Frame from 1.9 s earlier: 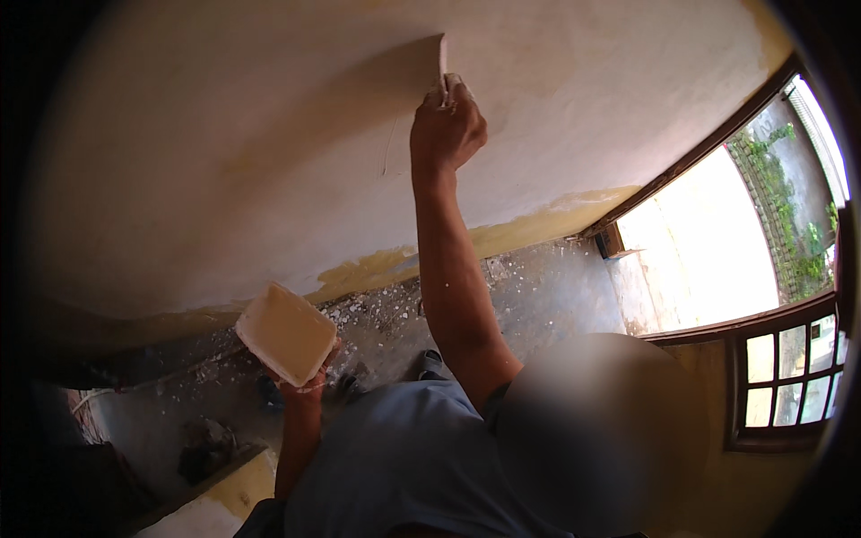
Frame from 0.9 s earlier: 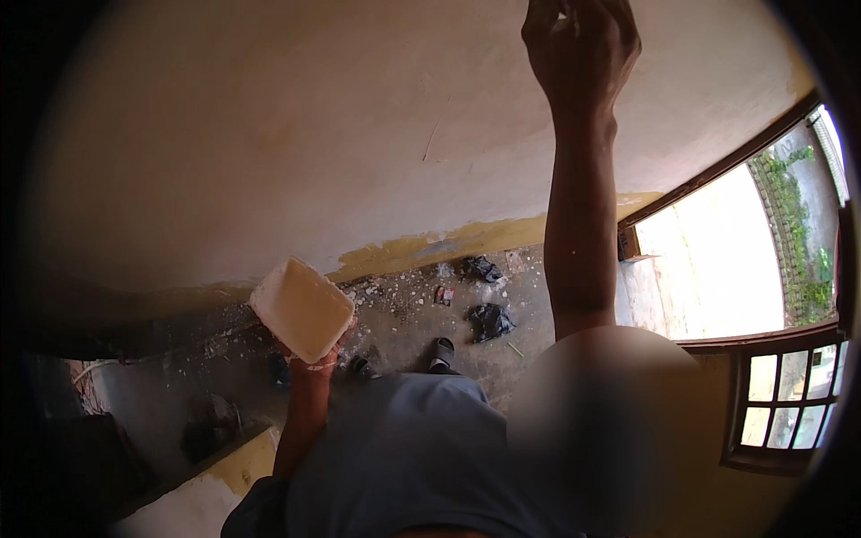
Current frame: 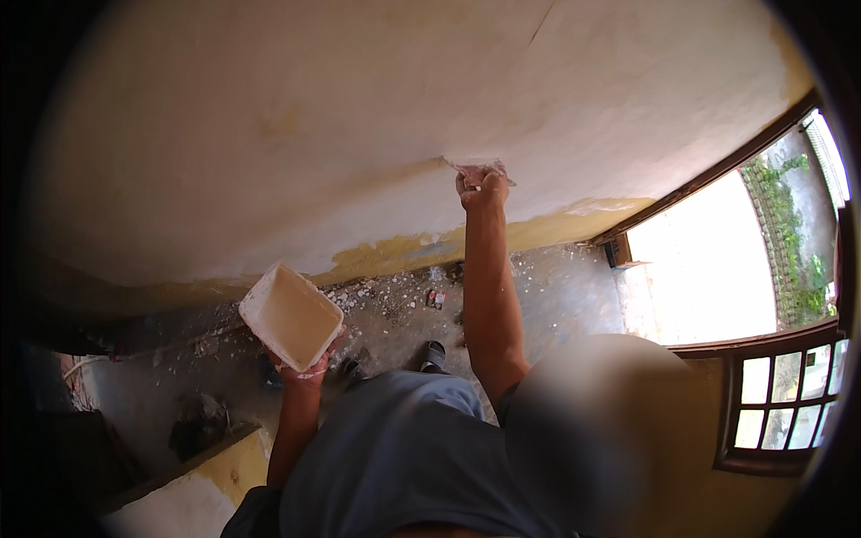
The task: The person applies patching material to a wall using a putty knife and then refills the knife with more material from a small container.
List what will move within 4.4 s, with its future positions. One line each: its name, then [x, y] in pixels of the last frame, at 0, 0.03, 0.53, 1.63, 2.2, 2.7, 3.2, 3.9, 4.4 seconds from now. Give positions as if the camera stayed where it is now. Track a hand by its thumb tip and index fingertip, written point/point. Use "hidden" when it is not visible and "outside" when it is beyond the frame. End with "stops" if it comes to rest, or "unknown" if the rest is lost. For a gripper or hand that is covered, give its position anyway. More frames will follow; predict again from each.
wide reddish putty knife: [480, 171] [483, 162] hidden hidden [428, 189] [450, 177] [498, 170] [688, 80] [652, 107]
left hand: [263, 329]/[289, 294] [262, 330]/[288, 293] [265, 332]/[289, 291] [261, 327]/[288, 292] [262, 331]/[291, 292] [265, 340]/[292, 297] [268, 342]/[289, 291] [295, 334]/[296, 281] [270, 322]/[301, 276]

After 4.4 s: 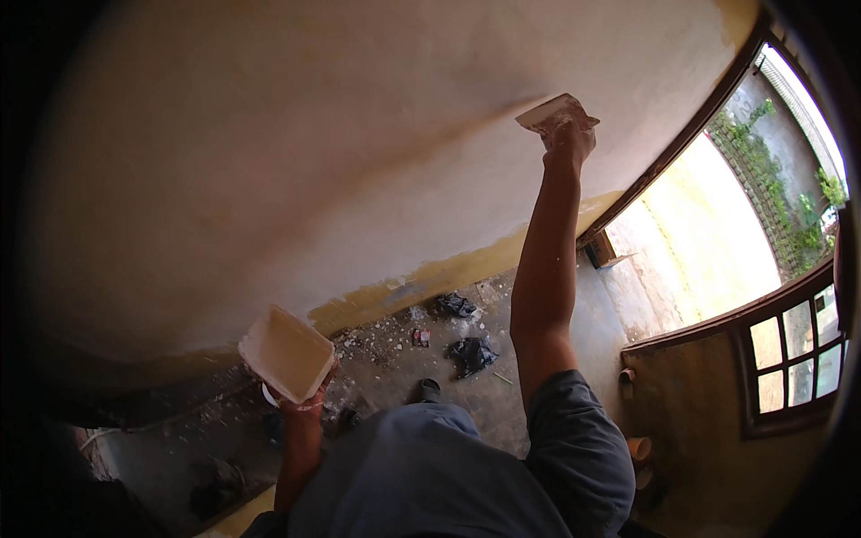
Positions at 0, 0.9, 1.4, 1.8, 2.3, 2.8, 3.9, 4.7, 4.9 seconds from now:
wide reddish putty knife: [556, 117] [548, 91] [304, 143] [499, 94] [410, 191] [279, 99] [275, 342] [283, 333] [282, 333]
rectangular plastic putty tub: [287, 354] [285, 356] [280, 359] [288, 356] [288, 360] [273, 369] [287, 363] [290, 354] [298, 348]
left hand: [263, 367]/[284, 330] [262, 374]/[275, 336] [256, 369]/[277, 337] [259, 369]/[281, 328] [261, 371]/[280, 335] [259, 382]/[267, 341] [257, 358]/[274, 329] [266, 347]/[284, 321] [274, 341]/[291, 317]
right hand: [563, 120]/[570, 108] [548, 106]/[555, 90] [317, 151]/[309, 148] [492, 99]/[509, 90] [416, 201]/[418, 194] [294, 121]/[284, 90] [285, 349]/[283, 333] [292, 340]/[292, 324] [289, 343]/[289, 322]

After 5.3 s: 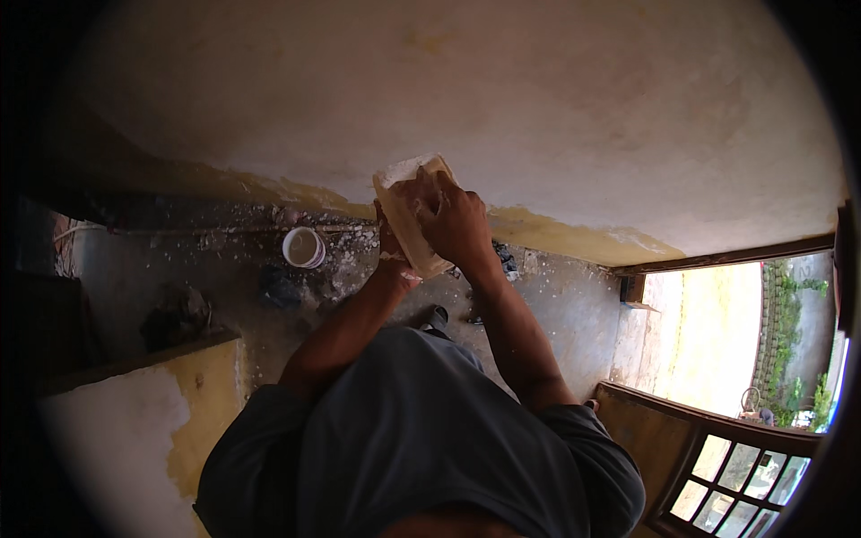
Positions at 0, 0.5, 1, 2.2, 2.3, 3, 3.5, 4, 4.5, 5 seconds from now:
wide reddish putty knife: [417, 190] [411, 206] [440, 187] [414, 207] [421, 198] [421, 201] [436, 194] [420, 205] [424, 199] [444, 190]
left hand: [388, 195]/[422, 179] [385, 199]/[423, 186] [384, 205]/[433, 192] [387, 198]/[424, 186] [389, 198]/[430, 186] [383, 200]/[432, 185] [383, 198]/[438, 187] [382, 196]/[423, 185] [389, 199]/[428, 186] [372, 198]/[434, 184]
right hand: [420, 203]/[432, 184] [418, 216]/[428, 194] [447, 199]/[448, 190] [415, 218]/[424, 202] [425, 212]/[434, 197] [432, 209]/[441, 198] [442, 204]/[443, 185] [423, 221]/[430, 202] [424, 214]/[435, 197] [445, 204]/[448, 193]

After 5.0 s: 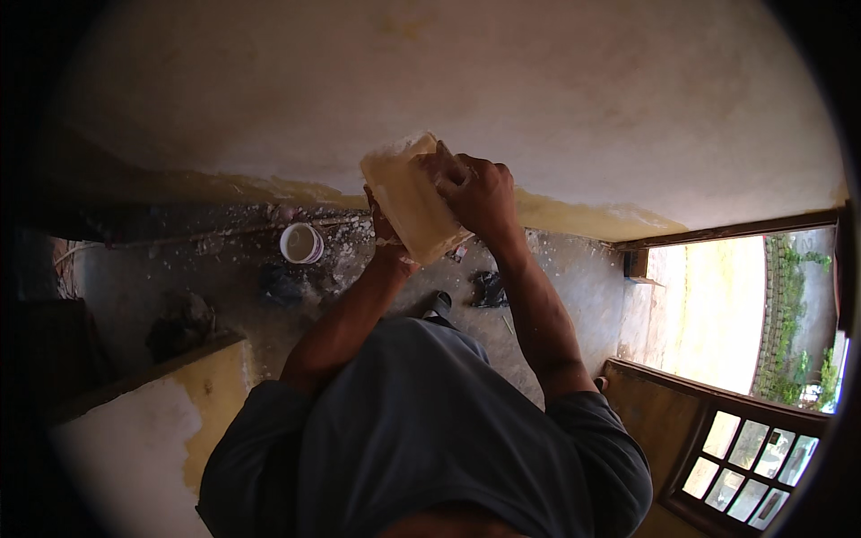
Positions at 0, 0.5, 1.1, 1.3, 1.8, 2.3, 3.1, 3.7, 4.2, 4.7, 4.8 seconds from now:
wide reddish putty knife: [441, 165] [444, 167] [458, 158] [444, 174] [430, 179] [423, 177] [427, 178] [492, 183] [573, 202] [560, 199] [582, 205]
rectangular plastic putty tub: [410, 199] [411, 202] [422, 204] [415, 204] [409, 201] [410, 201] [406, 193] [421, 196] [356, 223] [366, 233] [372, 232]
left hand: [368, 180]/[430, 162] [377, 181]/[423, 168] [381, 181]/[431, 169] [376, 183]/[428, 167] [375, 182]/[421, 164] [380, 178]/[418, 164] [372, 182]/[414, 160] [406, 180]/[444, 158] [336, 223]/[354, 197] [360, 239]/[364, 203] [365, 235]/[368, 199]
right hand: [443, 180]/[445, 169] [447, 177]/[456, 169] [453, 169]/[462, 156] [449, 178]/[455, 165] [433, 189]/[439, 177] [425, 192]/[433, 180] [446, 196]/[452, 187] [504, 191]/[499, 184] [574, 201]/[573, 199] [562, 204]/[571, 201] [582, 208]/[590, 207]

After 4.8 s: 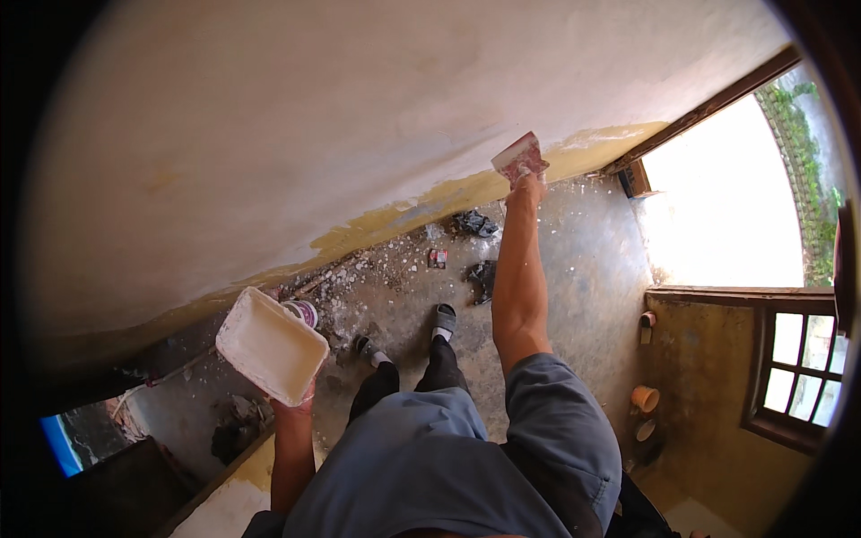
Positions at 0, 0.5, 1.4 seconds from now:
wide reddish putty knife: [521, 160] [513, 138] [397, 150]
rectangular plastic putty tub: [272, 346] [284, 349] [272, 367]
left hand: [260, 358]/[259, 314] [290, 363]/[276, 319] [261, 387]/[260, 331]
right hand: [520, 164]/[532, 157] [513, 139]/[517, 132] [404, 166]/[418, 156]

